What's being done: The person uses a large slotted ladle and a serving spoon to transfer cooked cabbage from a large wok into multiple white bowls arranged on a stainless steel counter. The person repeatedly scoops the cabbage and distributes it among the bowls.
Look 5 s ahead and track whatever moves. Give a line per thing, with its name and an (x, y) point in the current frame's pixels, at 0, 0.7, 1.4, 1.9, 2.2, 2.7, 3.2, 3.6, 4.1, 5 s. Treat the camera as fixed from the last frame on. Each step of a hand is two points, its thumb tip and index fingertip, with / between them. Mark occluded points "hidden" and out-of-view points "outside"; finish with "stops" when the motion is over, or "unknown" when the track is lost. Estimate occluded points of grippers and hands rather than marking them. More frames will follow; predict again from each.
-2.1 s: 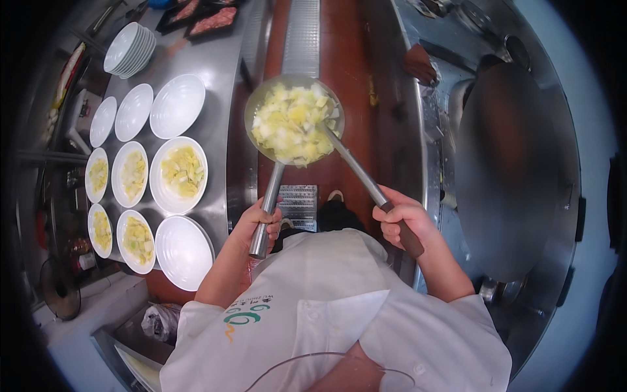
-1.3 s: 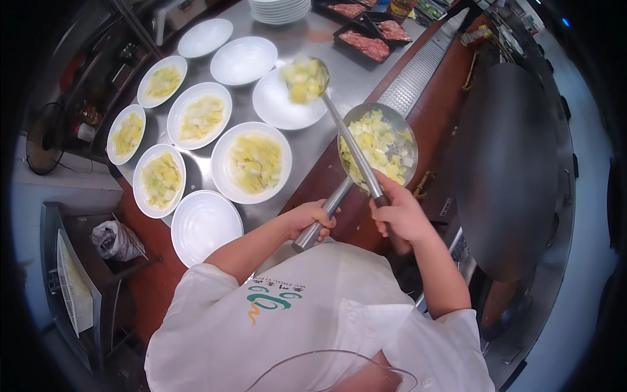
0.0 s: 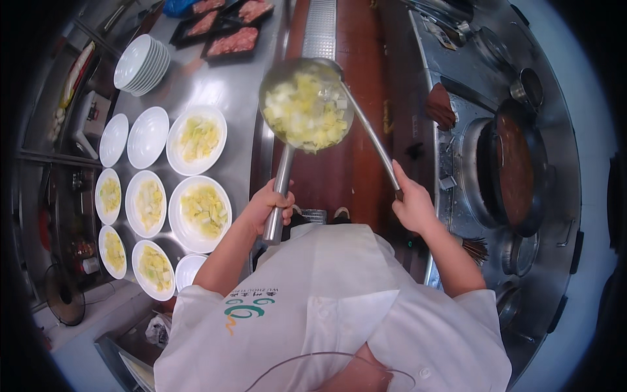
large perforated steel strainer ladle: (306, 108) (310, 124) (270, 122) (262, 119) (269, 112) (303, 96) (311, 78) (306, 96) (281, 101) (250, 93)
long-handled steel serving spoon: (366, 125) (361, 163) (208, 124) (165, 129) (249, 96) (348, 138) (346, 137) (348, 143) (287, 96) (127, 144)
left hand: (286, 202)/(291, 182) (278, 207)/(290, 191) (275, 205)/(282, 188) (270, 207)/(277, 189) (270, 191)/(278, 177) (288, 171)/(298, 159) (313, 179)/(306, 158) (291, 182)/(300, 166) (283, 181)/(289, 167) (272, 189)/(279, 174)
right hand: (399, 203)/(395, 162) (401, 205)/(380, 184) (273, 153)/(250, 133) (216, 150)/(196, 130) (342, 147)/(305, 107) (407, 209)/(392, 168) (364, 198)/(356, 165) (383, 194)/(365, 168) (370, 161)/(343, 124) (153, 151)/(142, 138)

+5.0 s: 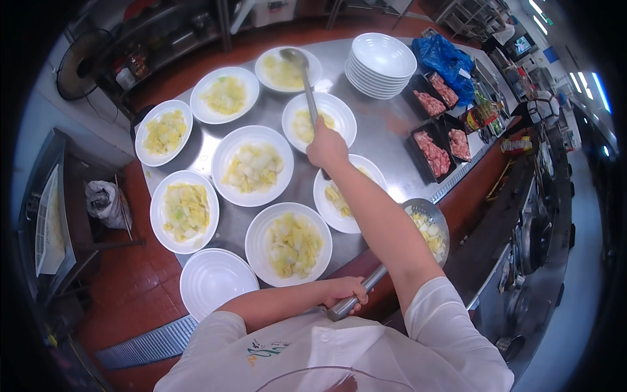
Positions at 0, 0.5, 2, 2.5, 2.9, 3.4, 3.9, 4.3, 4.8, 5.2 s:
large perforated steel strainer ladle: (424, 232) (421, 239) (439, 275) (421, 268) (408, 268) (398, 267) (412, 271) (300, 271) (184, 285) (159, 295)
long-handled steel serving spoon: (311, 101) (459, 213) (423, 331) (437, 300) (360, 294) (285, 317) (420, 290) (336, 291) (286, 294) (254, 297)
left hand: (364, 301)/(371, 290) (371, 295)/(376, 283) (382, 311)/(388, 299) (372, 312)/(378, 300) (369, 321)/(373, 309) (361, 308)/(366, 315) (347, 339)/(358, 320) (266, 364)/(272, 333) (213, 366)/(204, 341) (192, 375)/(186, 350)
right hand: (320, 146)/(324, 118) (439, 283)/(453, 244) (411, 363)/(413, 341) (432, 371)/(434, 339) (418, 373)/(400, 329) (352, 350)/(329, 333) (414, 363)/(427, 339) (382, 334)/(378, 321) (353, 319)/(336, 309) (329, 330)/(310, 319)

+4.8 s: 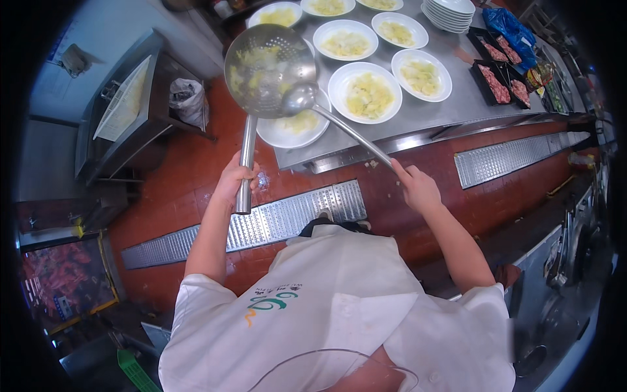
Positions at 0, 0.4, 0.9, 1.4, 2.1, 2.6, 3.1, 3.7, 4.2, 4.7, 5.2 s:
large perforated steel strainer ladle: (269, 73) (244, 77) (242, 76) (220, 71) (308, 34) (391, 9) outside outside outside outside outside
long-handled steel serving spoon: (351, 132) (324, 103) (341, 131) (341, 131) (329, 75) (410, 37) (419, 20) (435, 42) (444, 40) (454, 45) (447, 40)
left hand: (252, 174)/(256, 152) (223, 178)/(232, 155) (224, 175)/(231, 152) (199, 172)/(209, 149) (252, 125)/(273, 109) (358, 71)/(360, 65) (378, 40)/(373, 34) (376, 39)/(369, 28) (361, 35)/(357, 25) (379, 37)/(370, 27) (359, 34)/(351, 23)
right hand: (408, 187)/(394, 159) (384, 169)/(369, 136) (398, 199)/(384, 165) (381, 209)/(374, 172) (402, 137)/(384, 105) (450, 100)/(443, 72) (448, 73)/(440, 48) (455, 86)/(450, 64) (476, 101)/(465, 73) (482, 100)/(476, 75) (474, 96)/(470, 69)

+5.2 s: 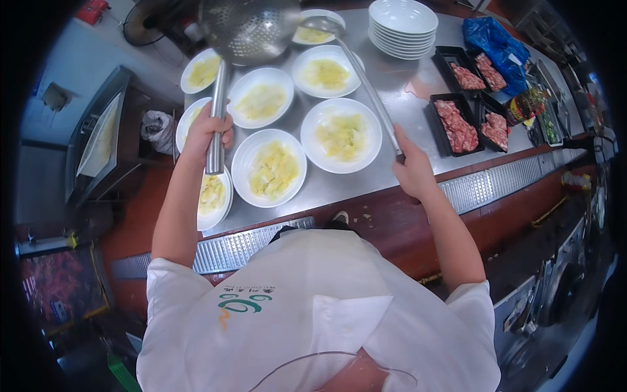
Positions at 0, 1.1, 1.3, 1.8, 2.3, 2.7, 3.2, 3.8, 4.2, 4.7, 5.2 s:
large perforated steel strainer ladle: (248, 27) (225, 205) outside outside outside outside outside outside outside outside outside
long-handled steel serving spoon: (366, 86) (363, 345) outside outside (138, 378) (140, 382) (144, 390) outside outside outside outside
left hand: (226, 124)/(229, 102) (184, 192)/(221, 170) (207, 248)/(255, 245) outside outside outside outside outside outside outside outside
right hand: (400, 162)/(397, 124) (270, 344)/(315, 348) (251, 369)/(280, 389) (176, 377)/(180, 390) (143, 361)/(140, 367) (144, 364)/(143, 369) (147, 369)/(144, 376) (149, 374)/(146, 381) (151, 389)/outside outside outside

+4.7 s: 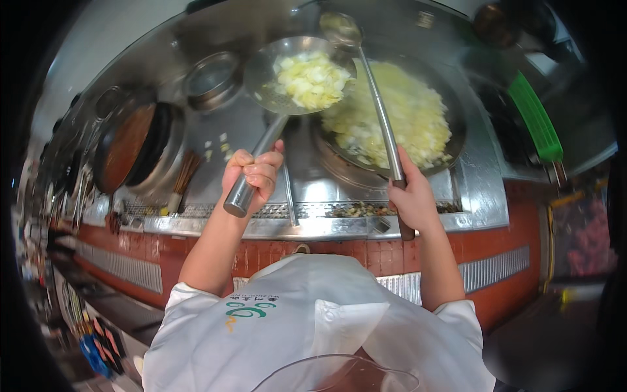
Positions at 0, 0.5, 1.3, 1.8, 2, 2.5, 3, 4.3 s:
large perforated steel strainer ladle: (299, 78) (190, 145) (166, 174) (190, 182) (189, 193) stops
long-handled steel serving spoon: (380, 111) (254, 166) (208, 185) (231, 183) (216, 191) (144, 299) (165, 375) outside
left hand: (248, 159)/(277, 142) (201, 213)/(216, 194) (184, 234)/(194, 220) (213, 244)/(217, 235) (210, 257)/(209, 251) (211, 373)/(205, 376) outside outside
right hand: (392, 190)/(396, 147) (279, 209)/(271, 180) (226, 211)/(222, 199) (257, 207)/(247, 195) (249, 205)/(236, 197) (165, 279)/(161, 283) (149, 355)/(163, 359) (157, 390)/(161, 391)

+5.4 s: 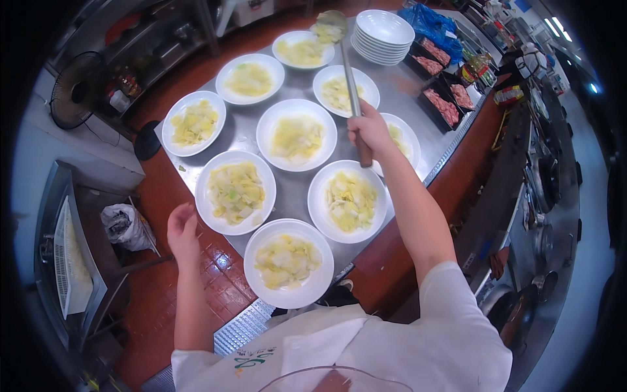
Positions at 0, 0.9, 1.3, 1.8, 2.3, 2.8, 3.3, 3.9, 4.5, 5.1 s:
large perforated steel strainer ladle: (436, 389) (436, 389) (436, 389) (436, 389) (448, 382) (456, 383) (451, 374) (448, 368) (448, 368) hidden
long-handled steel serving spoon: (350, 80) (338, 78) (440, 155) outside (425, 391) (426, 389) outside (438, 390) (456, 222) (460, 197)
left hand: (191, 217)/(186, 206) (173, 257)/(168, 249) (221, 217)/(217, 203) (433, 301)/(429, 297) (406, 366)/(407, 361) (409, 375)/(415, 371) (414, 369)/(418, 364) (419, 349)/(422, 338) (420, 151)/(412, 133) (400, 139)/(401, 130)
right hand: (351, 124)/(349, 102) (344, 109)/(347, 86) (430, 230)/(432, 189) outside outside outside outside outside (447, 273)/(451, 241) (466, 249)/(459, 221)

